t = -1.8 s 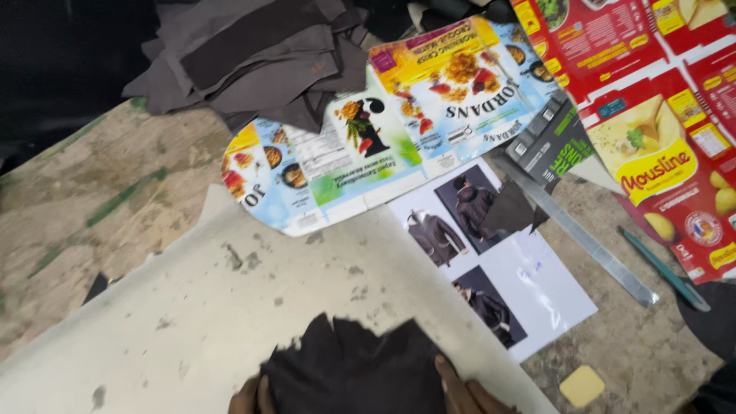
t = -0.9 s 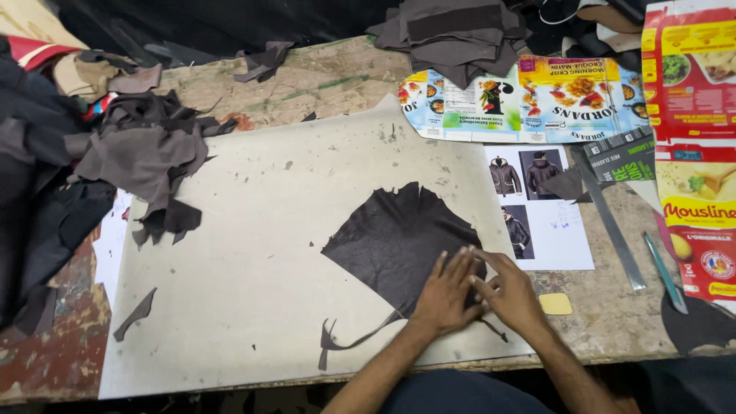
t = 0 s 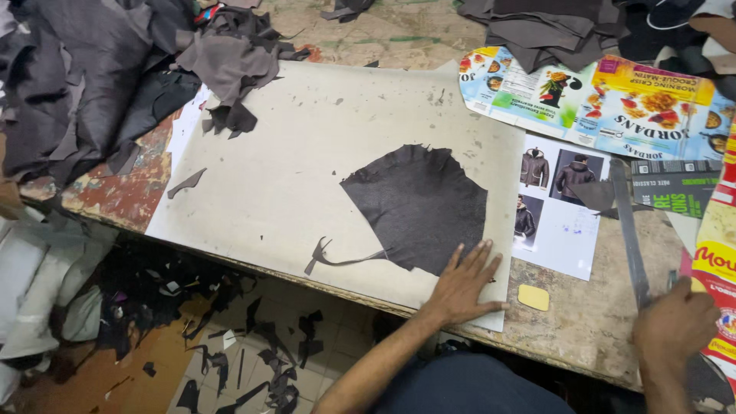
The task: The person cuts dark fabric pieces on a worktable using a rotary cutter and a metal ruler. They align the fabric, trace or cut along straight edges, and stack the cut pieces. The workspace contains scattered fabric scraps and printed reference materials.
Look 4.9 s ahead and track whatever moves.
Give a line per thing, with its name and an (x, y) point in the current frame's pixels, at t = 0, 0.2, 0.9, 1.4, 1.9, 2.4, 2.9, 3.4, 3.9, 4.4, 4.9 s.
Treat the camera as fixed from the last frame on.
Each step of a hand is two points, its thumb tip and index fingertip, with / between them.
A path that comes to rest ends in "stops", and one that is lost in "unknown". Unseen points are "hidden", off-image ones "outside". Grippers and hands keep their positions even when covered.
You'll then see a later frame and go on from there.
teal cutting knife: (673, 282) (670, 283) (402, 229) (394, 218) (472, 285) (471, 206) (482, 243) (416, 200) (431, 207) (433, 180) (439, 176)
smaller dark leather panel: (420, 209) (420, 209) (411, 198) (417, 199) (420, 199) (409, 190) (414, 196) (417, 193) (424, 194) (409, 198) (411, 206)
thin forked leather trimming: (333, 259) (333, 259) (333, 259) (333, 259) (333, 259) (333, 259) (329, 234) (365, 269) stops
small dark leather trimming: hidden hidden hidden hidden hidden (452, 256) (464, 274) (466, 292) (469, 311) (469, 311) hidden
left hand: (503, 298)/(493, 248) (464, 271)/(464, 231) (348, 174)/(340, 174) (350, 170)/(343, 171) (353, 167)/(345, 159) (429, 255)/(408, 215) (394, 256)/(390, 245) (358, 174)/(363, 163) (351, 170)/(360, 155) (359, 166)/(352, 162) (358, 163)/(351, 167)
right hand: (661, 301)/(675, 295) (662, 300)/(673, 305) (407, 236)/(406, 227) (363, 202)/(359, 195) (495, 299)/(476, 287) (458, 240)/(449, 239) (485, 264)/(477, 256) (383, 183)/(381, 177) (406, 199)/(398, 185) (442, 190)/(441, 185) (407, 164)/(402, 155)

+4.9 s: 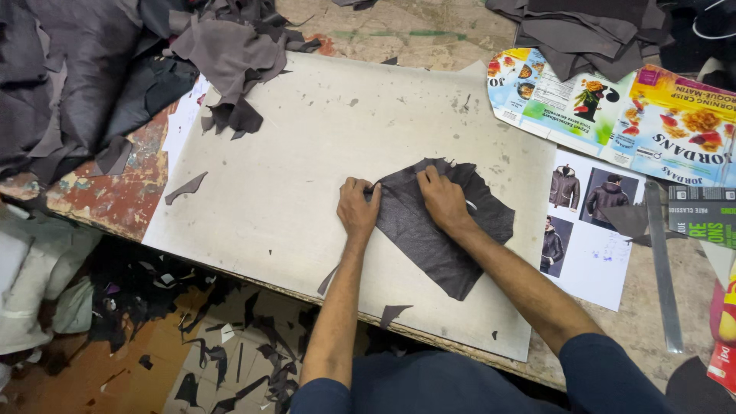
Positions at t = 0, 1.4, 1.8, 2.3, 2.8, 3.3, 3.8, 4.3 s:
teal cutting knife: (469, 205) (486, 132) (480, 244) (568, 289) (612, 291) (596, 281) (517, 230) (277, 154)
smaller dark leather panel: (437, 236) (442, 238) (448, 241) (445, 215) (619, 23) outside stops
curved ragged dark leather offcut: hidden (458, 182) (455, 187) (455, 187) (455, 187) (425, 183) hidden hidden
left hand: (378, 187)/(370, 190) (369, 189)/(363, 183) (412, 230)/(399, 226) (425, 199)/(421, 190) outside (418, 175)/(404, 161) outside (221, 265)/(217, 258)
right hand: (432, 188)/(426, 178) (450, 163)/(440, 158) (471, 248)/(483, 232) (565, 286)/(569, 269) (615, 282)/(623, 272) (599, 277)/(601, 270) (516, 232)/(515, 220) (284, 155)/(263, 137)

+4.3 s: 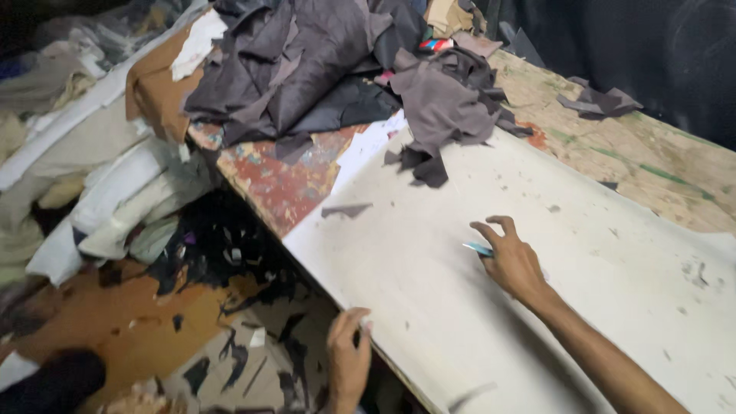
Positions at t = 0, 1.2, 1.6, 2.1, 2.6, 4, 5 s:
teal cutting knife: (480, 250) (563, 83) (543, 17) outside hidden outside (654, 379)
large dark leather piece with flap: hidden (479, 87) outside (576, 22) (688, 263) (561, 376) (571, 374)
grey-brown suede piece: (443, 103) (545, 134) (546, 145) stops
left hand: (367, 329)/(365, 317) (466, 54)/(463, 45) outside (423, 39)/(431, 34) (606, 122)/(662, 72) (509, 385)/(522, 339) (595, 397)/(598, 327)
right hand: (486, 255)/(475, 226) (559, 91)/(567, 81) (523, 19)/(523, 16) outside outside outside (642, 375)/(660, 387)

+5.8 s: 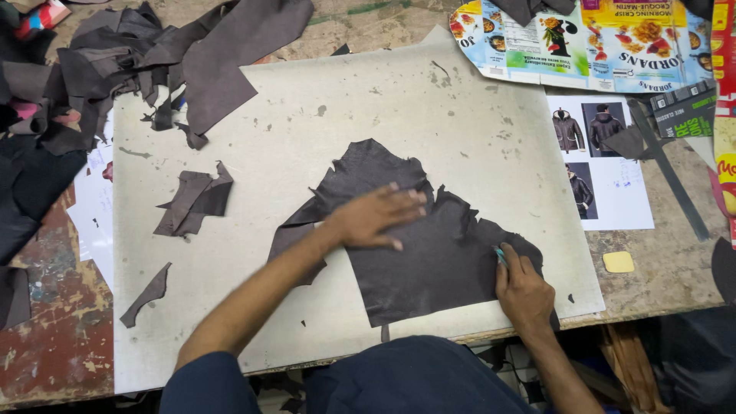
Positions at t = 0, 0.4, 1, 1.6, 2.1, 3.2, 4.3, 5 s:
teal cutting knife: (501, 256) (504, 262) (672, 226) (705, 247) (531, 323) (504, 336) (488, 322) (514, 280)
metal ruler: (670, 173) (670, 173) (670, 173) (672, 194) (487, 249) (440, 247) (437, 268) (444, 300)
left hand: (401, 252)/(423, 212) (408, 180)/(415, 146) (423, 331)/(439, 310) (385, 348)/(395, 345) outside/(466, 408) (447, 272)/(426, 210) (383, 313)/(374, 284) (379, 348)/(380, 339)
right hand: (502, 262)/(507, 245) (504, 264)/(507, 248) (669, 235)/(674, 220) (681, 250)/(692, 242) (512, 324)/(508, 323) (495, 342)/(503, 334) (489, 337)/(491, 311) (517, 297)/(510, 271)

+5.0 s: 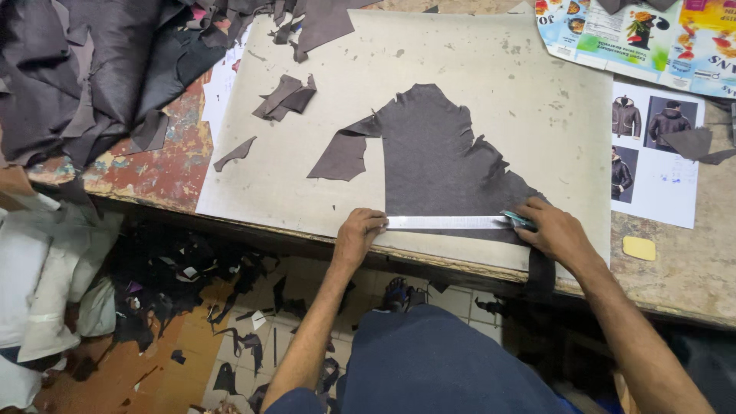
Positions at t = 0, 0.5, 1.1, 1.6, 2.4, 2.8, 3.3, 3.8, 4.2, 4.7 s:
teal cutting knife: (519, 220) (476, 220) (402, 215) (506, 221) (505, 227) (499, 250) (482, 232) (476, 227) (479, 230) (490, 227)
metal ruler: (452, 223) (447, 221) (449, 215) (445, 217) (463, 234) (468, 186) (464, 176) (464, 173) stops
left hand: (383, 229)/(386, 222) (372, 225)/(376, 227) (406, 211)/(434, 215) (418, 217)/(434, 215) (403, 234)/(402, 227) (445, 136)/(454, 116) (462, 180)/(456, 139) (464, 183)/(460, 137) (465, 185)/(461, 134) (466, 191)/(460, 133)
right hand: (517, 233)/(518, 213) (489, 232)/(475, 216) (410, 231)/(400, 224) (514, 225)/(494, 214) (525, 234)/(518, 222) (485, 245)/(489, 230) (478, 233)/(480, 209) (479, 239)/(477, 207) (481, 243)/(479, 208) (495, 237)/(493, 208)

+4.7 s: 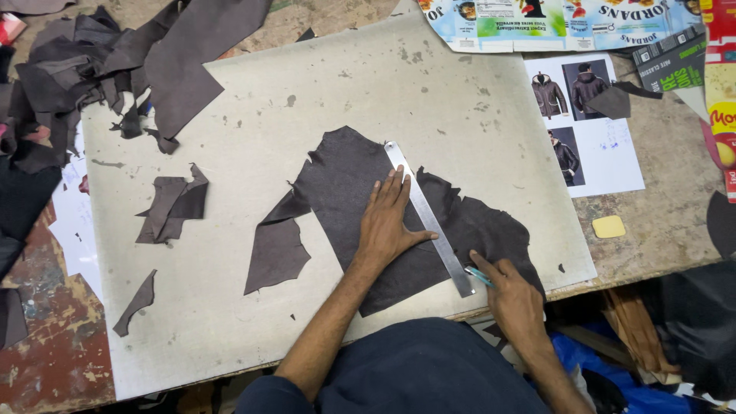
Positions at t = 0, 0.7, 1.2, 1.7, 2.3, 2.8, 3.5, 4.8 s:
teal cutting knife: (480, 276) (482, 283) (526, 257) (495, 247) (426, 178) (410, 163) (473, 279) (321, 191)
metal ruler: (429, 219) (425, 218) (425, 218) (426, 216) (429, 222) (425, 220) (423, 215) (446, 166)
large dark leather piece with flap: (391, 224) (391, 224) (391, 224) (391, 224) (391, 224) (391, 224) (391, 224) (372, 227)
left hand: (439, 243)/(405, 177) (437, 242)/(406, 177) (438, 242)/(416, 180) (437, 243)/(416, 182) (436, 243)/(406, 176) (433, 240)/(401, 175) (434, 240)/(401, 174) (291, 190)/(280, 192)
right hand: (489, 285)/(476, 254) (477, 286)/(474, 264) (519, 256)/(526, 250) (497, 259)/(499, 247) (423, 184)/(424, 167) (405, 162)/(407, 150) (470, 282)/(466, 260) (328, 185)/(323, 183)

